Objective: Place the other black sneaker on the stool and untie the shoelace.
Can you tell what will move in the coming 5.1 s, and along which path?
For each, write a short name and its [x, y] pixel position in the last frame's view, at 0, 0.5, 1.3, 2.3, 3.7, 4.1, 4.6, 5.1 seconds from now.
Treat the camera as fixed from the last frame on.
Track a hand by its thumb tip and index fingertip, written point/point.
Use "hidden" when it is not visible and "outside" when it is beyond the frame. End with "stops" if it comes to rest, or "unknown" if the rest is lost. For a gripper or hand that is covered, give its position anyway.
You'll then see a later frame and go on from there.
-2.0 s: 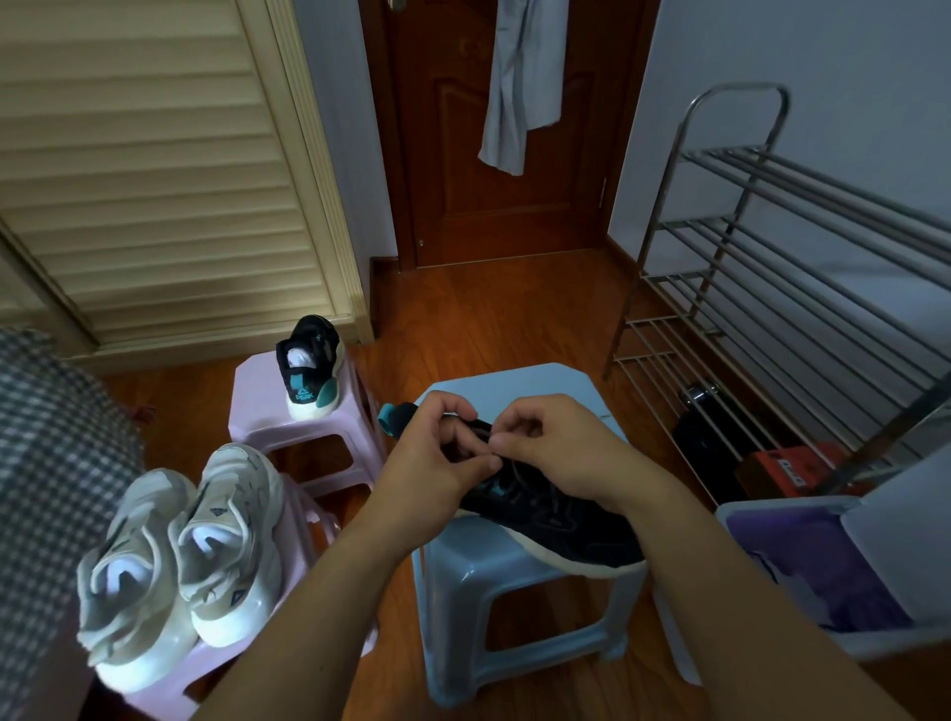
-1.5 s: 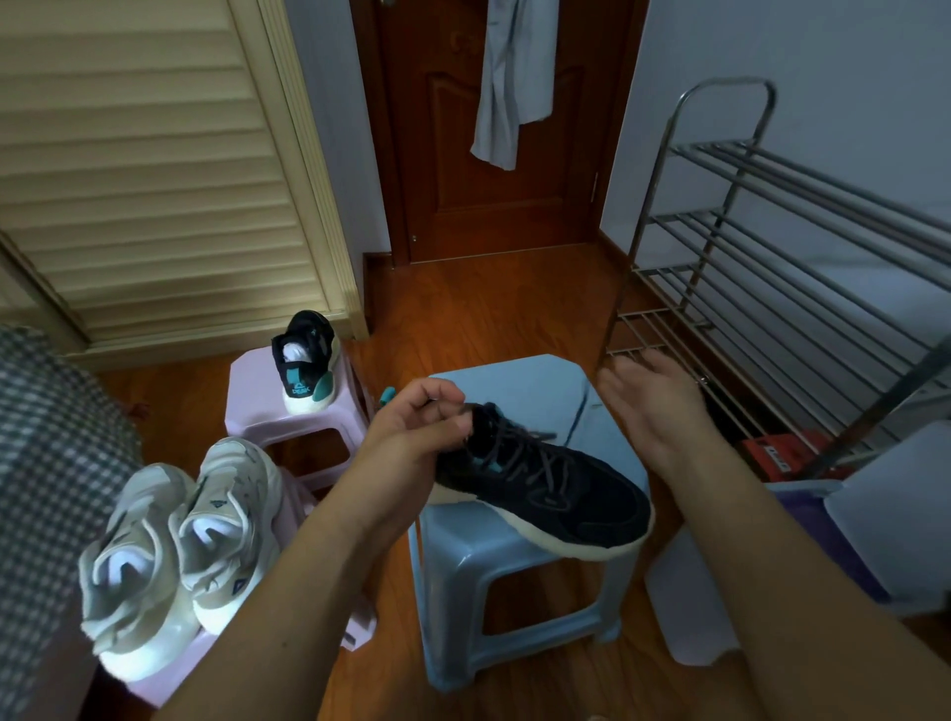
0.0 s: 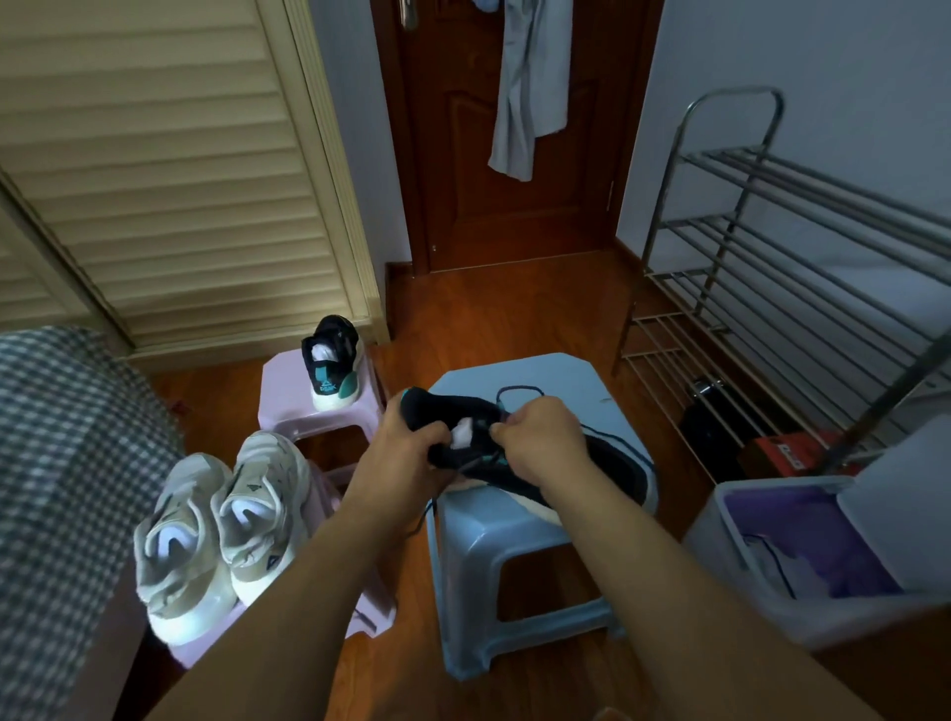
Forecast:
black sneaker with teal accents: [502, 450] [480, 453] [330, 416] [472, 468] [371, 454] [388, 457] [448, 465] [472, 487]
dark gray shoelace: [513, 409] [507, 452] [376, 409] [501, 527] [485, 442] [461, 509] [506, 510] [510, 515]
left hand: [469, 472]/[452, 452] [422, 478]/[389, 459] [273, 459]/[219, 444] [394, 503]/[387, 469] [318, 495]/[273, 479] [317, 500]/[285, 481] [381, 499]/[367, 468] [392, 501]/[380, 473]
right hand: [490, 422]/[504, 442] [560, 429]/[562, 439] [660, 477]/[656, 465] [536, 458]/[549, 449] [759, 452]/[740, 453] [600, 665]/[579, 621] [490, 442]/[508, 458] [510, 442]/[491, 437]

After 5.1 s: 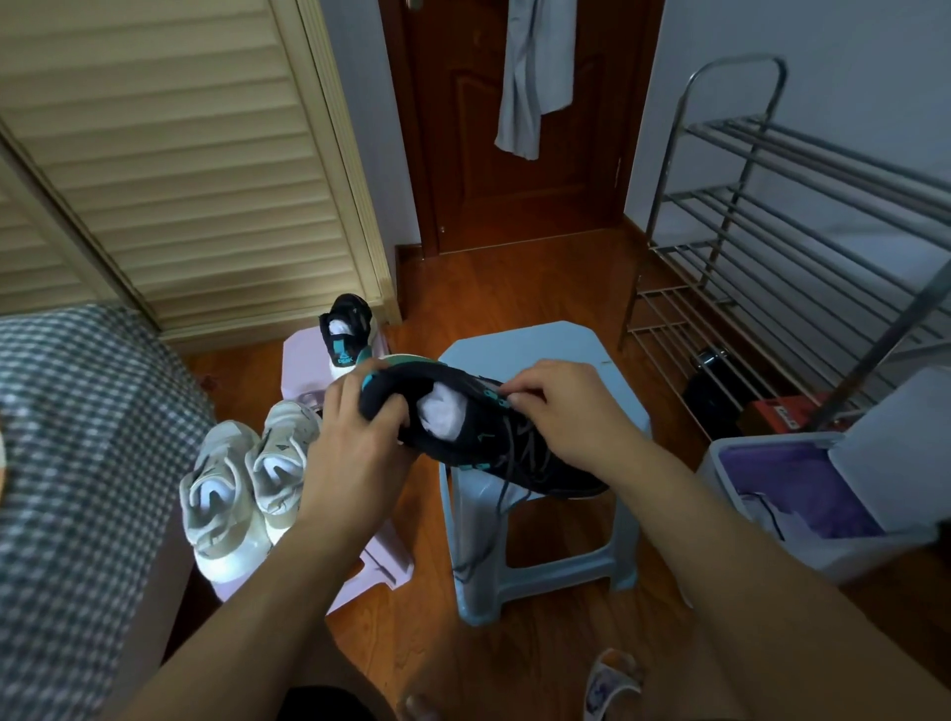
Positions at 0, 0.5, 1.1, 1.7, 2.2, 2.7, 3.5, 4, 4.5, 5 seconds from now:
black sneaker with teal accents: [478, 425] [471, 445] [476, 466] [482, 477] [490, 475] [472, 408] [481, 394] [445, 383] [463, 389] [456, 382]
dark gray shoelace: [513, 453] [513, 463] [505, 473] [520, 467] [532, 464] [504, 388] [519, 387] [484, 385] [499, 384] [495, 381]
left hand: [409, 442]/[397, 417] [403, 460]/[389, 431] [404, 472]/[391, 442] [419, 491]/[390, 464] [418, 496]/[394, 475] [433, 451]/[389, 439] [413, 440]/[390, 417] [389, 429]/[353, 417] [414, 437]/[371, 424] [410, 425]/[367, 417]
right hand: [512, 389]/[496, 387] [501, 411]/[483, 407] [497, 416]/[478, 412] [589, 389]/[562, 357] [601, 370]/[605, 357] [492, 408]/[497, 412] [501, 411]/[494, 420] [497, 412]/[490, 434] [486, 406]/[485, 435] [478, 413]/[479, 412]

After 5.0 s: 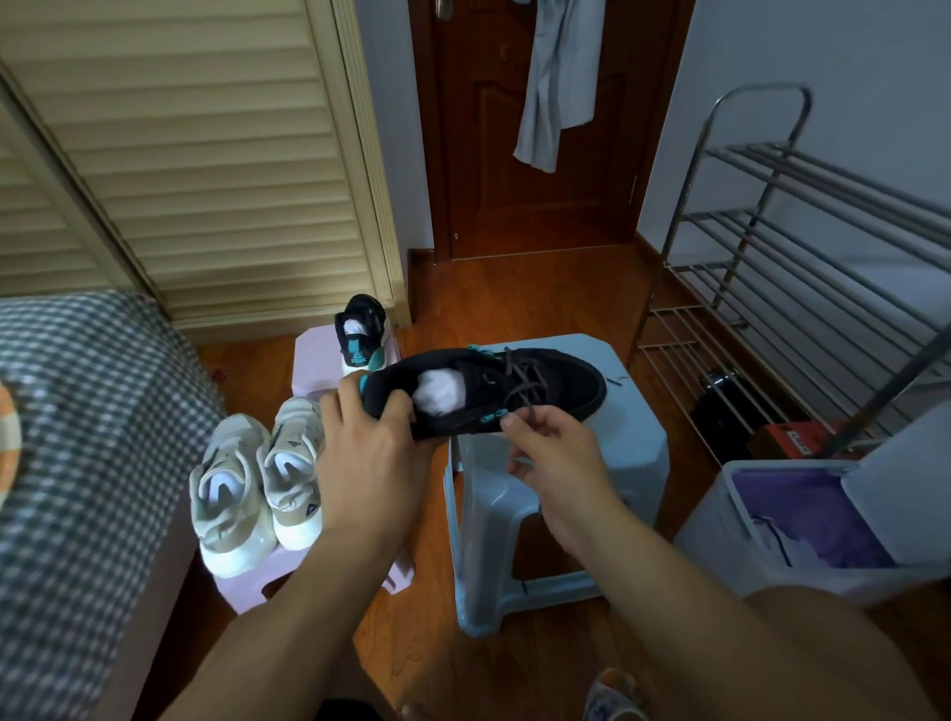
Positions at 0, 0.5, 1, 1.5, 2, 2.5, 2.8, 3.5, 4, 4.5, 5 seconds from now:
black sneaker with teal accents: [484, 388] [477, 393] [470, 383] [440, 393] [391, 375] [477, 419] [483, 423] [476, 426] [473, 430] [461, 442] [482, 465]
dark gray shoelace: [523, 389] [505, 386] [500, 379] [475, 390] [471, 437] [524, 426] [530, 426] [524, 433] [517, 445] [515, 431] [528, 460]
left hand: [436, 428]/[394, 418] [438, 441]/[395, 427] [436, 425]/[392, 424] [409, 430]/[368, 433] [350, 418]/[306, 409] [397, 454]/[393, 425] [416, 454]/[401, 428] [409, 458]/[396, 432] [418, 457]/[392, 439] [407, 471]/[374, 450] [415, 483]/[387, 462]
right hand: [505, 421]/[505, 420] [518, 414]/[511, 398] [512, 411]/[501, 422] [565, 395]/[536, 382] [556, 502]/[558, 533] [529, 434]/[541, 445] [545, 420]/[544, 409] [529, 416]/[520, 407] [532, 414]/[525, 402] [616, 394]/[628, 374] [639, 377]/[645, 373]

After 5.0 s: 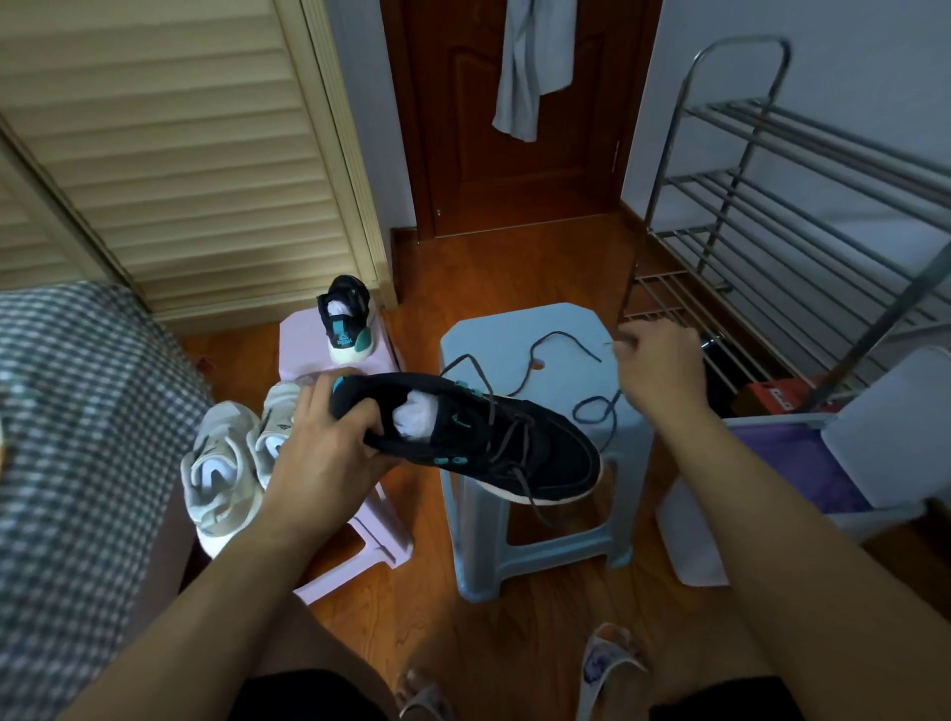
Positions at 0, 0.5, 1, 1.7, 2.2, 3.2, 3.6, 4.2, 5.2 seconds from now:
black sneaker with teal accents: [468, 434] [464, 392] [422, 377] [412, 373] [412, 368] [405, 407] [425, 403] [416, 386] [441, 391]
dark gray shoelace: [516, 428] [520, 397] [484, 386] [489, 410] [499, 406] [478, 435] [475, 437] [565, 391] [661, 411]
left hand: [403, 455]/[373, 436] [413, 422]/[378, 412] [381, 414]/[344, 414] [357, 412]/[322, 400] [372, 409]/[327, 399] [352, 435]/[320, 422] [363, 438]/[342, 423] [373, 426]/[332, 414] [402, 429]/[359, 413]
right hand: [621, 340]/[627, 336] [525, 383]/[533, 394] [595, 323]/[597, 352] [528, 408]/[541, 366] [503, 515]/[520, 530] [526, 411]/[538, 362] [508, 420]/[517, 415] [635, 369]/[628, 394] [682, 344]/[685, 359]

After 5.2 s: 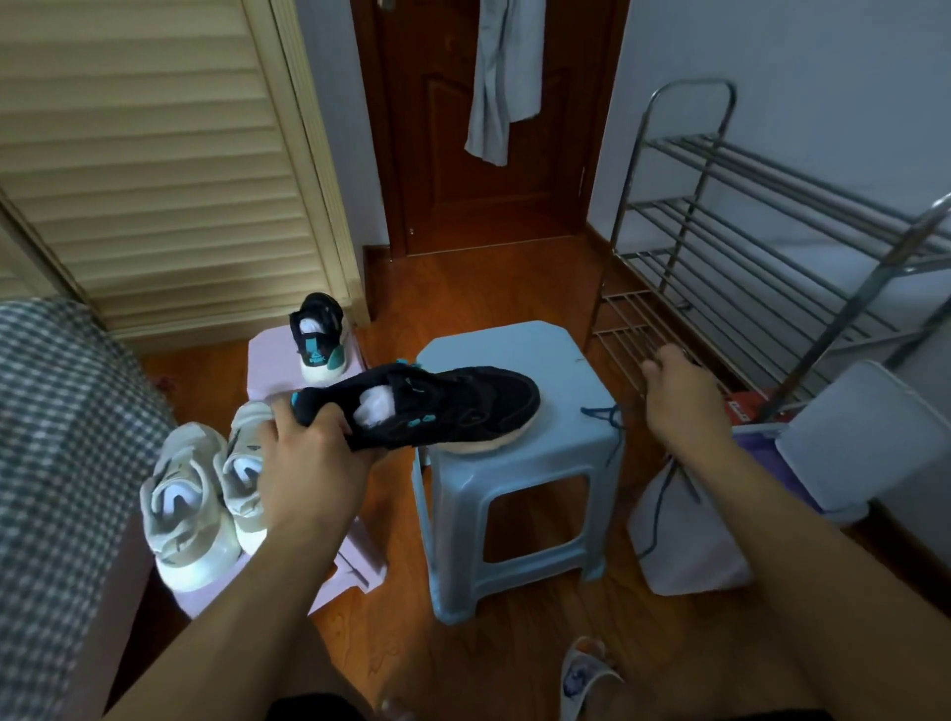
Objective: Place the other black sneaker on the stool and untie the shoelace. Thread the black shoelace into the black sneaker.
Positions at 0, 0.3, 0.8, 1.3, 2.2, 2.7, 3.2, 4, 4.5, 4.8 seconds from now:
black sneaker with teal accents: [421, 407] [507, 367] [544, 360] [523, 365] [483, 370] [193, 300] [297, 258] [485, 340] hidden hidden
dark gray shoelace: [632, 424] [765, 417] [753, 463] [738, 501] hidden hidden hidden hidden hidden hidden
left hand: [381, 446]/[337, 430] [478, 411]/[430, 408] [513, 400]/[466, 399] [484, 415]/[453, 406] [451, 409]/[446, 378] [211, 345]/[194, 331] [247, 277]/[248, 260] [266, 402]/[276, 367] unknown
right hand: [649, 360]/[652, 373] [786, 299]/[763, 303] [770, 430]/[760, 426] [737, 440]/[729, 453] [526, 362]/[503, 319] [314, 317]/[304, 295] [358, 299]/[313, 217] [376, 311]/[384, 267] outside outside

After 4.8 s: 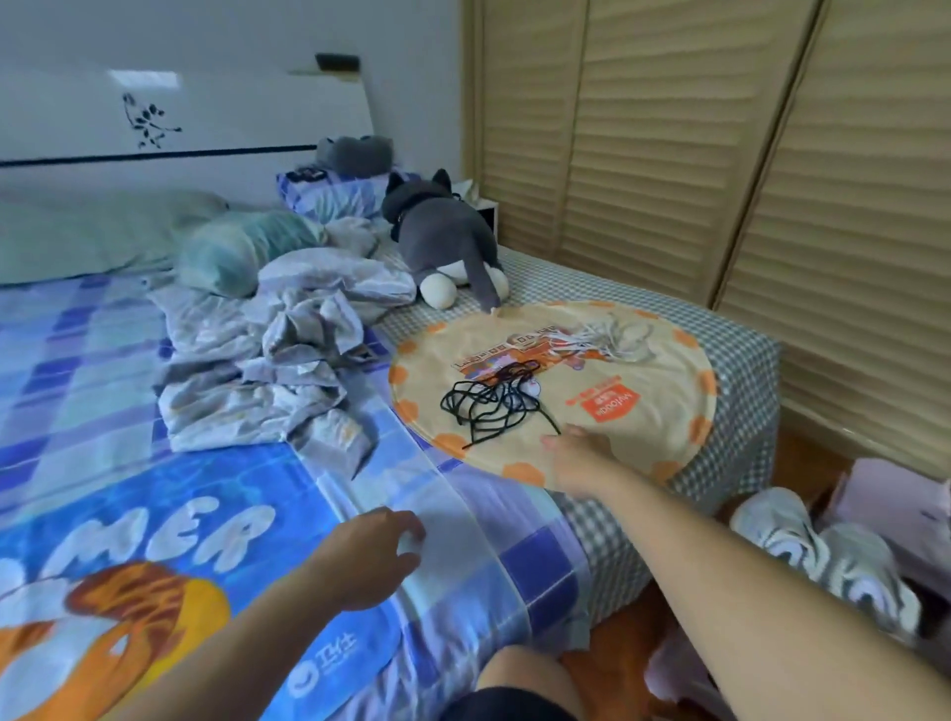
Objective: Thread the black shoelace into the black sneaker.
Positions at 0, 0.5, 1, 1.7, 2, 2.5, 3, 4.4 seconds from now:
black shoelace: [502, 398] [576, 399] [679, 483] [624, 346] [579, 399] [560, 297] [586, 349] outside
black shoelace: [478, 406] [478, 406] [478, 406] [478, 406] [478, 406] [563, 340] [587, 446] [504, 401]
left hand: [419, 550]/[423, 531] [536, 480]/[538, 448] [667, 444]/[697, 407] [507, 392]/[483, 342] [479, 314]/[495, 312] [569, 95]/[595, 101] [556, 315]/[557, 251] [932, 528]/[938, 537]
right hand: [567, 458]/[548, 437] [765, 333]/[770, 344] [677, 443]/[679, 437] [806, 334]/[811, 336] [726, 375]/[736, 382] [660, 319]/[658, 313] [595, 305]/[587, 311] outside

